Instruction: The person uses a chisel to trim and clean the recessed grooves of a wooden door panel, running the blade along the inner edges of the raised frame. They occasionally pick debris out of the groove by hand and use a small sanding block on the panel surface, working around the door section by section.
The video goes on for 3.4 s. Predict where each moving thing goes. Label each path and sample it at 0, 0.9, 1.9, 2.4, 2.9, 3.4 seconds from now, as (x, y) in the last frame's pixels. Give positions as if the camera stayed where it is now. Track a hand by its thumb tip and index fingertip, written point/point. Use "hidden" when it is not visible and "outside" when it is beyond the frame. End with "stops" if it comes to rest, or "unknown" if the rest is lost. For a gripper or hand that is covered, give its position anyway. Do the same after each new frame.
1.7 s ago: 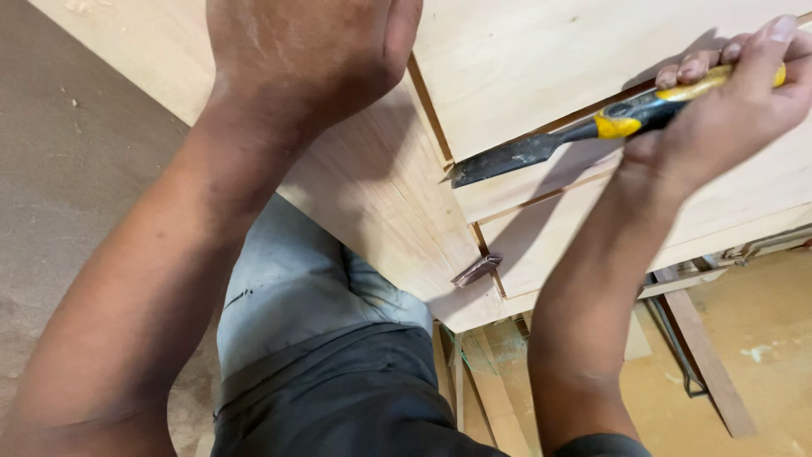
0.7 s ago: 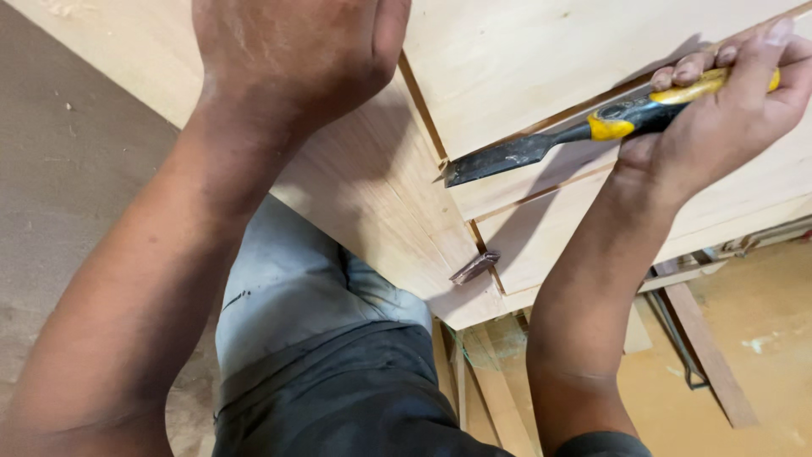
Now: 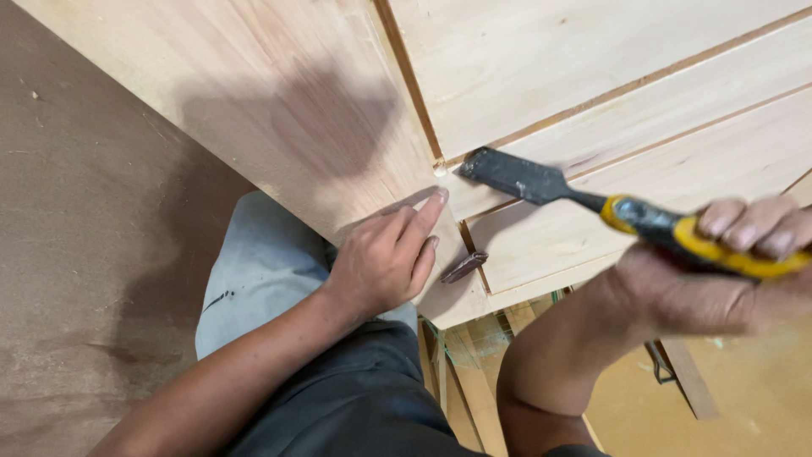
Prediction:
chisel with yellow and black handle: (622, 213) (622, 145) (600, 132) (727, 166) (623, 204) (581, 202)
left hand: (433, 240)/(442, 189) (529, 284)/(562, 251) (587, 182)/(628, 123) (476, 216)/(487, 197) (405, 187)/(429, 161) (327, 128)/(342, 93)
right hand: outside/(779, 249) outside/(766, 117) (765, 51)/(733, 76) outside/(796, 203) (647, 253)/(642, 248) (586, 264)/(578, 261)

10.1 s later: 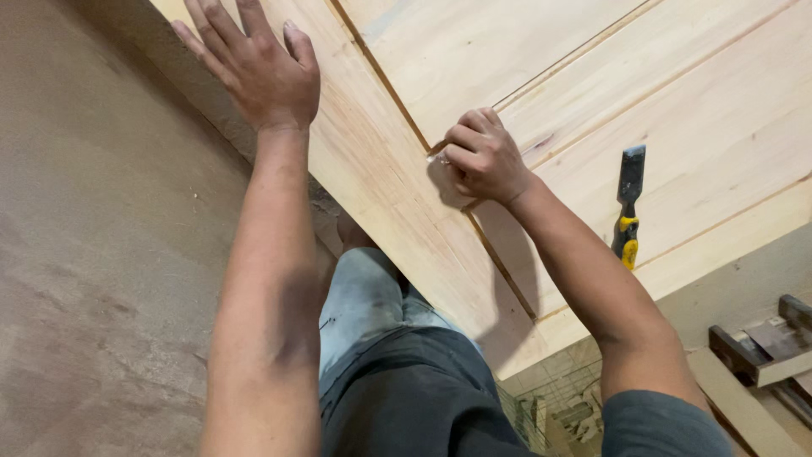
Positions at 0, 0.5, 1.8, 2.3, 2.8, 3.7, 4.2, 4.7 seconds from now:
small folded reddish-brown sandpaper: (443, 157) (438, 167) (454, 184) (452, 183) (453, 182) (449, 184) (427, 186) (494, 338)
left hand: (286, 28)/outside (286, 30)/outside (286, 29)/outside (287, 16)/outside (291, 18)/outside (284, 23)/outside outside (436, 192)/(440, 151)
right hand: (442, 161)/(443, 161) (442, 174)/(440, 170) (446, 194)/(462, 172) (448, 192)/(463, 171) (447, 193)/(462, 171) (445, 197)/(461, 175) (421, 197)/(429, 187) (494, 345)/(493, 338)

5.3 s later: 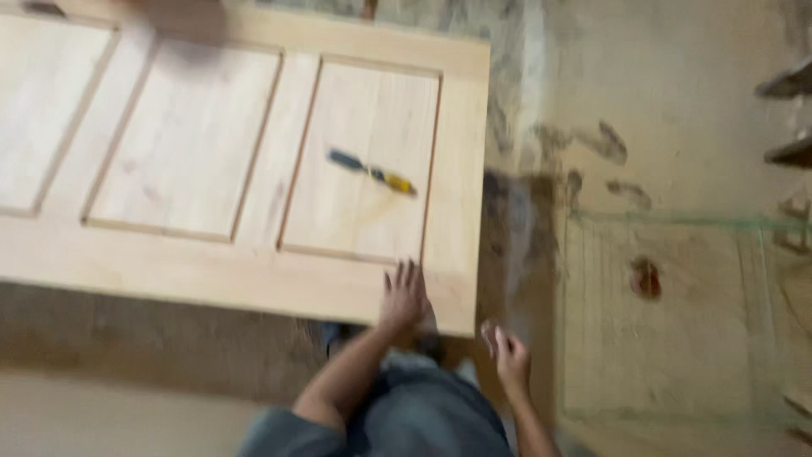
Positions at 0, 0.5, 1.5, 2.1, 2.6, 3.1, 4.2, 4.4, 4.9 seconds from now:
chisel with yellow and black handle: (372, 171) (372, 171) (372, 171) (372, 171) (372, 171) (336, 164) (326, 170) stops
small folded reddish-brown sandpaper: (490, 336) (465, 310) (503, 201) (505, 209) (479, 133) (417, 151) (404, 207) (405, 168) (405, 180)
left hand: (426, 305)/(421, 271) (448, 275)/(435, 252) (429, 243)/(413, 239) (425, 239)/(406, 237) (379, 184)/(365, 201) (367, 187)/(352, 189) (418, 240)/(421, 268) stops
right hand: (495, 328)/(488, 333) (464, 302)/(461, 309) (505, 191)/(503, 204) (504, 202)/(507, 211) (479, 125)/(480, 134) (421, 148)/(417, 146) (408, 199)/(404, 202) (407, 172)/(404, 175) (406, 185)/(403, 187)

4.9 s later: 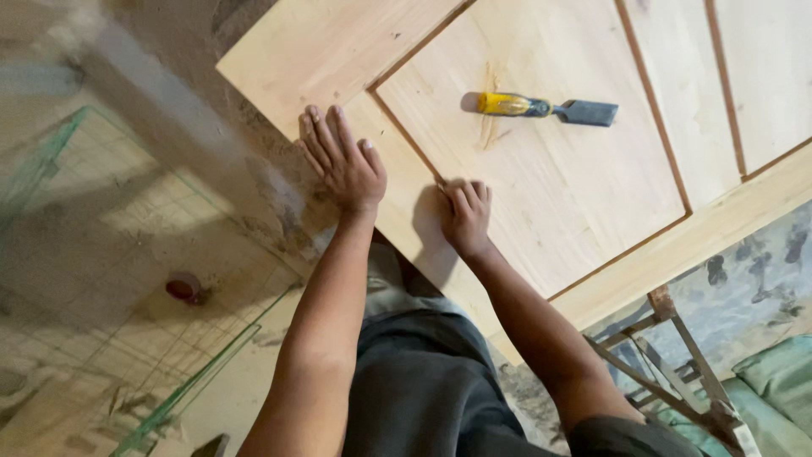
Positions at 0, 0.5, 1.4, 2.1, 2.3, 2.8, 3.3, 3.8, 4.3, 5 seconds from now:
small folded reddish-brown sandpaper: (444, 190) (429, 168) (395, 124) (419, 153) (379, 109) (476, 242) (476, 252) (481, 251) (477, 252) (487, 276)
left hand: (362, 137)/(332, 105) (361, 136)/(331, 104) (358, 135)/(331, 106) (361, 137)/(333, 105) (358, 136)/(328, 108) (345, 142)/(318, 110) (380, 179)/(393, 156) (424, 235)/(441, 210) (371, 206)/(400, 176) (409, 237)/(427, 196)
right hand: (439, 187)/(439, 183) (422, 168)/(421, 155) (387, 129)/(391, 116) (410, 149)/(411, 144) (383, 123)/(386, 114) (473, 246)/(478, 240) (477, 257)/(484, 249) (481, 256)/(486, 248) (478, 257)/(484, 250) (487, 280)/(489, 274)

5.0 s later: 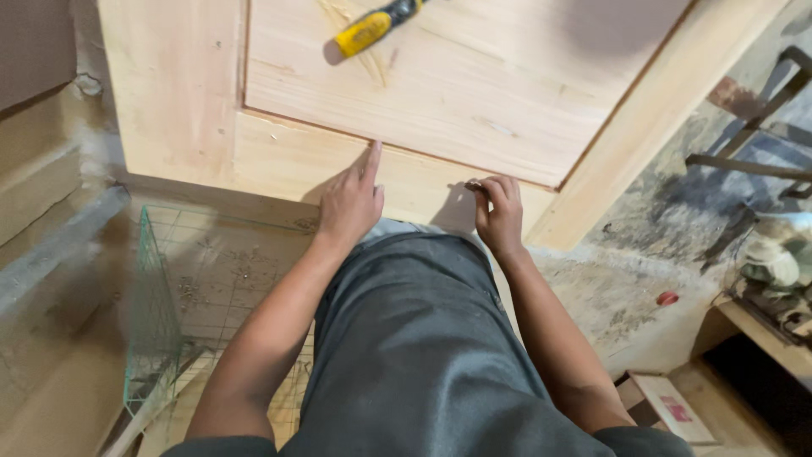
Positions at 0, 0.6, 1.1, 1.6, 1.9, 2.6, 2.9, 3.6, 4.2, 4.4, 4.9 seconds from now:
small folded reddish-brown sandpaper: (476, 187) (490, 187) (510, 195) (513, 186) (508, 180) (447, 151) (430, 155) (393, 145) (373, 137) (376, 139) (352, 131)
left hand: (381, 191)/(372, 144) (385, 173)/(368, 148) (406, 200)/(397, 166) (375, 179)/(351, 130) (375, 173)/(346, 125) (257, 133)/(227, 110) (241, 111)/(185, 102) (251, 126)/(211, 98) stops
right hand: (478, 190)/(476, 184) (493, 191)/(493, 187) (512, 199)/(516, 193) (514, 189)/(519, 183) (509, 183)/(512, 176) (449, 154)/(448, 146) (429, 157)/(429, 149) (383, 145)/(377, 141) (383, 146)/(369, 140) (391, 147)/(372, 139) (369, 141)/(361, 136)

